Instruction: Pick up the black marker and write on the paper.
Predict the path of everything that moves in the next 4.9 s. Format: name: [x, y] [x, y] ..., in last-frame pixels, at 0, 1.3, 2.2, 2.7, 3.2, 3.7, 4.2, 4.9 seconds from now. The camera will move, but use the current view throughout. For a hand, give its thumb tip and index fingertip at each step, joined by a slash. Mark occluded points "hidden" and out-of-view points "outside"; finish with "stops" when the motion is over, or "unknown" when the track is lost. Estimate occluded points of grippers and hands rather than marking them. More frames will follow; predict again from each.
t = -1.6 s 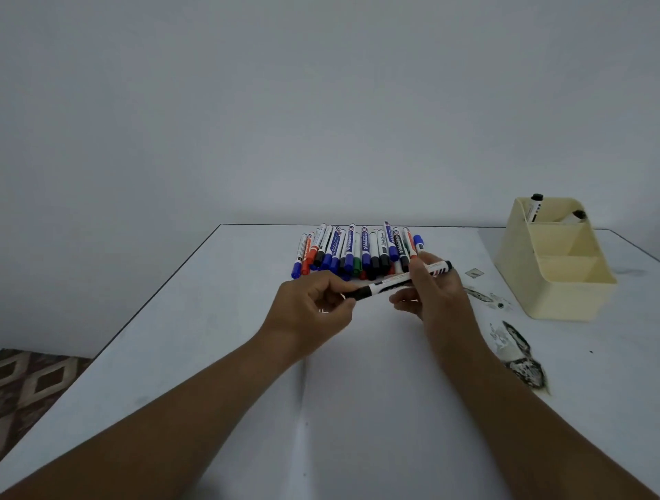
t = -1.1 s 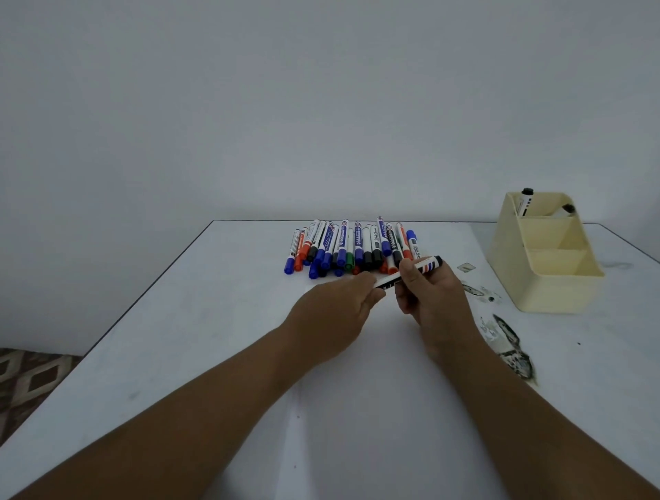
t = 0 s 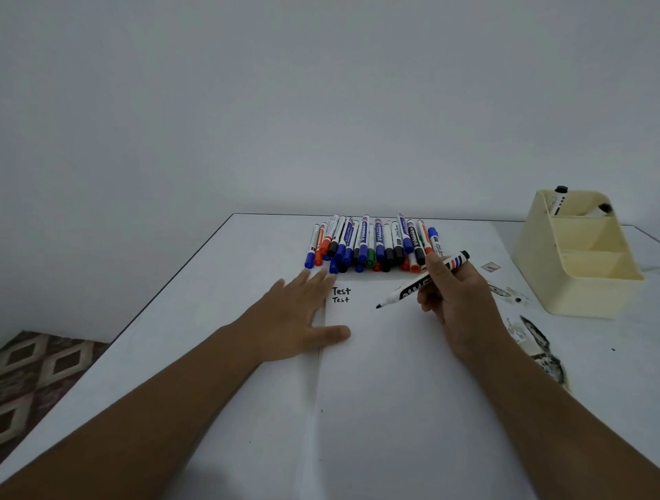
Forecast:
black marker: [423, 280] [376, 274] [382, 271] [373, 276] [369, 277] [368, 278] [373, 277] [380, 275]
left hand: [348, 329]/[334, 274] [329, 321]/[331, 281] [328, 325]/[329, 280] [337, 339]/[329, 282] [333, 339]/[328, 284] [335, 339]/[328, 282] [334, 338]/[322, 281] [334, 337]/[322, 282]
right hand: [429, 252]/[426, 270] [351, 279]/[358, 276] [359, 272]/[366, 272] [350, 279]/[359, 275] [348, 281]/[355, 277] [346, 282]/[353, 279] [352, 283]/[357, 282] [358, 282]/[365, 276]

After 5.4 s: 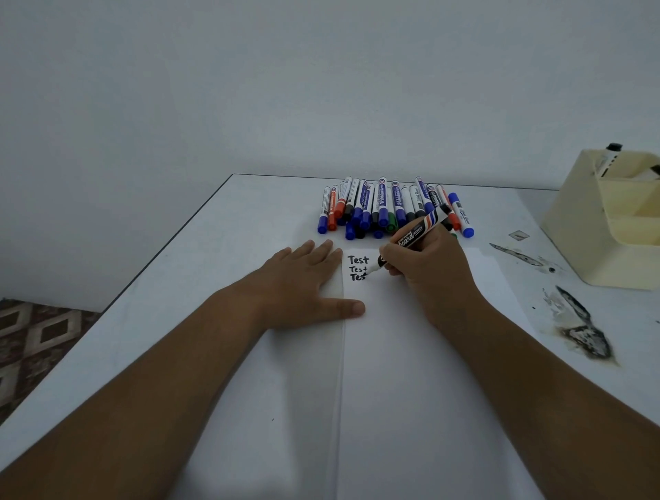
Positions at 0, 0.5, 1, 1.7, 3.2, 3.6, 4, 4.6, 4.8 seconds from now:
black marker: [407, 240] [411, 240] [416, 237] [426, 232] [402, 241] [399, 242] [421, 231] [654, 116] outside
left hand: [360, 306]/[340, 247] [359, 307]/[340, 248] [361, 307]/[340, 248] [358, 258]/[309, 268] [340, 251]/[351, 204] [369, 267]/[347, 199] [374, 287]/[339, 229] [367, 278]/[346, 245] [371, 281]/[347, 244]
right hand: [386, 247]/[391, 241] [389, 248]/[395, 241] [387, 244]/[397, 239] [399, 234]/[407, 231] [373, 247]/[382, 237] [377, 245]/[382, 235] [398, 239]/[439, 211] [636, 114]/outside outside

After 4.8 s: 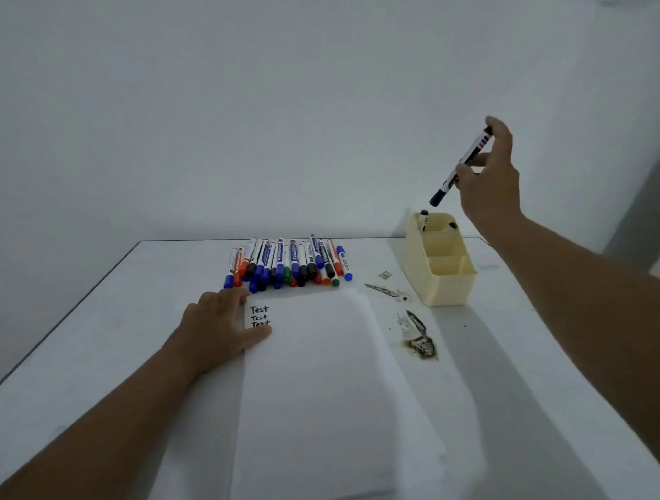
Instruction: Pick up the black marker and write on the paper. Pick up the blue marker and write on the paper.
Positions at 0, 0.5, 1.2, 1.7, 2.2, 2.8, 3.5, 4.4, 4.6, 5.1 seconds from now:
black marker: [461, 167] [437, 199] [438, 223] stops
blue marker: [232, 268] [232, 268] [232, 268] [232, 268] [230, 264] [208, 255] [329, 286] [325, 290] [320, 292] [300, 294]
left hand: [270, 325]/[250, 296] [269, 324]/[250, 291] [272, 324]/[251, 289] [252, 294]/[234, 281] [234, 283]/[228, 278] [182, 279]/[172, 257] [303, 292]/[307, 277] [241, 324]/[248, 301] [264, 338]/[252, 295] [271, 352]/[252, 300]
right hand: [469, 169]/[489, 121] [438, 200]/[444, 173] [366, 224]/[365, 196] [324, 291]/[320, 282] [322, 290]/[317, 286] [322, 290]/[319, 284] [333, 268]/[330, 276] [335, 263]/[328, 275] [327, 267]/[318, 277] [279, 306]/[281, 295]

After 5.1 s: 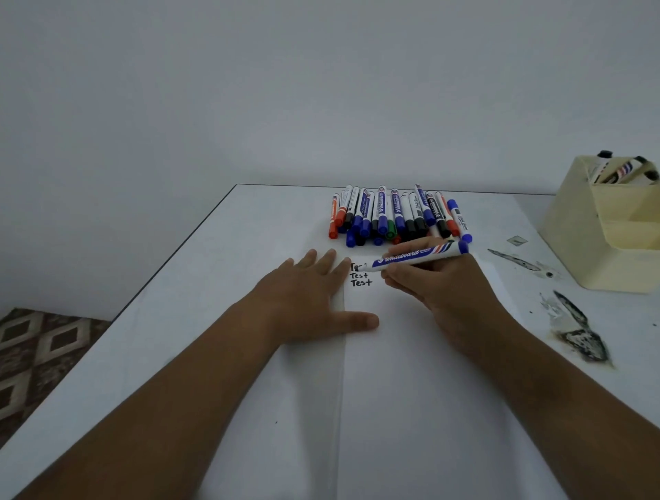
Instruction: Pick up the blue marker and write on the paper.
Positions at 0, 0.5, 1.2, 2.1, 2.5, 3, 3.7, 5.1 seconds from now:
blue marker: [412, 256] [407, 264] [404, 268] [406, 268] [407, 268] [411, 266] [416, 264] [426, 252]
left hand: [374, 320]/[349, 256] [372, 319]/[350, 256] [371, 319]/[349, 257] [371, 319]/[345, 255] [370, 320]/[346, 256] [371, 319]/[346, 257] [370, 319]/[346, 257] [376, 303]/[350, 243]
right hand: [386, 267]/[388, 254] [384, 268]/[386, 263] [381, 271]/[382, 269] [383, 270]/[386, 269] [384, 272]/[388, 271] [390, 269]/[391, 268] [398, 268]/[398, 268] [404, 254]/[413, 245]

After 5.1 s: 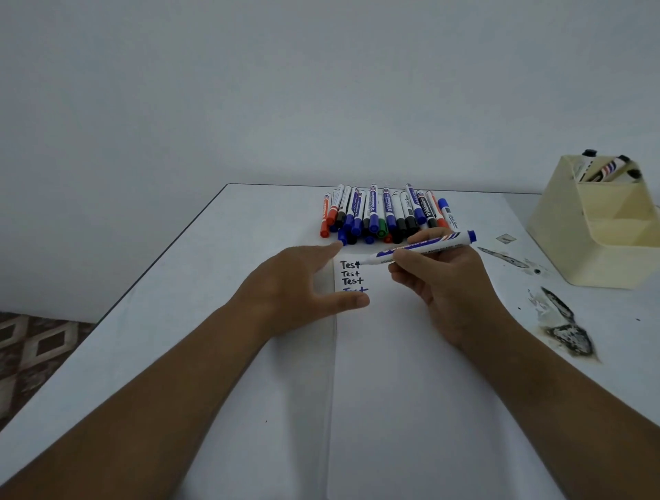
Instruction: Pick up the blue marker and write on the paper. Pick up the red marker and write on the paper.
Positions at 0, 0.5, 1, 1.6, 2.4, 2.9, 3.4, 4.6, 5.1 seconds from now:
blue marker: [417, 248] [411, 258] [410, 252] [397, 260] [419, 251] [512, 167] [640, 133] [605, 189] [605, 189]
left hand: [367, 300]/[342, 241] [320, 276]/[331, 241] [337, 264]/[331, 223] [343, 270]/[356, 239] [373, 305]/[350, 250] [376, 308]/[353, 260] [368, 287]/[353, 261] [367, 284]/[352, 260] [334, 232]/[318, 213]
right hand: [395, 251]/[404, 242] [401, 264]/[395, 250] [407, 256]/[403, 244] [395, 261]/[391, 252] [425, 238]/[460, 207] [517, 148]/[567, 69] [650, 110]/[654, 63] [403, 254]/[412, 232] [408, 258]/[409, 248]

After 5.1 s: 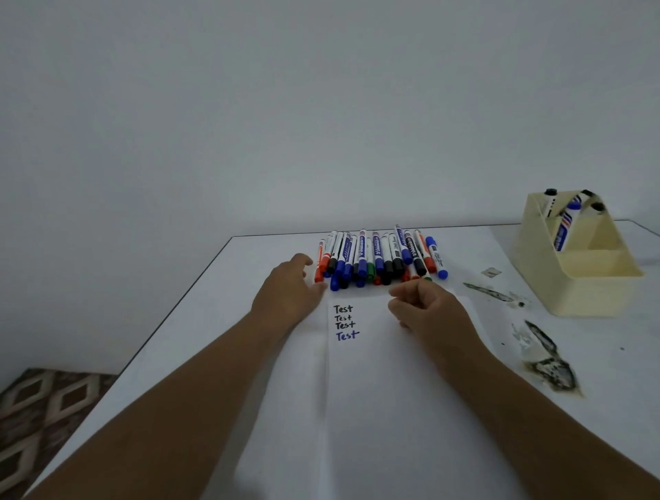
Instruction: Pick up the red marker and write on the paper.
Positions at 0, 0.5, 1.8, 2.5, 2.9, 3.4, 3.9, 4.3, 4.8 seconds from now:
red marker: [320, 261] [314, 260] [408, 287] [398, 299] [403, 295] [404, 295] [383, 310] [378, 316] [377, 317]
left hand: [325, 279]/[310, 262] [304, 273]/[302, 278] [356, 314]/[357, 298] [372, 315]/[368, 298] [307, 327]/[327, 297] [332, 344]/[336, 302] [341, 369]/[333, 299] stops
right hand: [391, 301]/[391, 292] [388, 302]/[388, 294] [408, 274]/[405, 274] [395, 298]/[393, 293] [401, 285]/[401, 287] [395, 283]/[389, 286] [361, 317]/[364, 311] [355, 320]/[358, 320] [352, 322]/[355, 320]

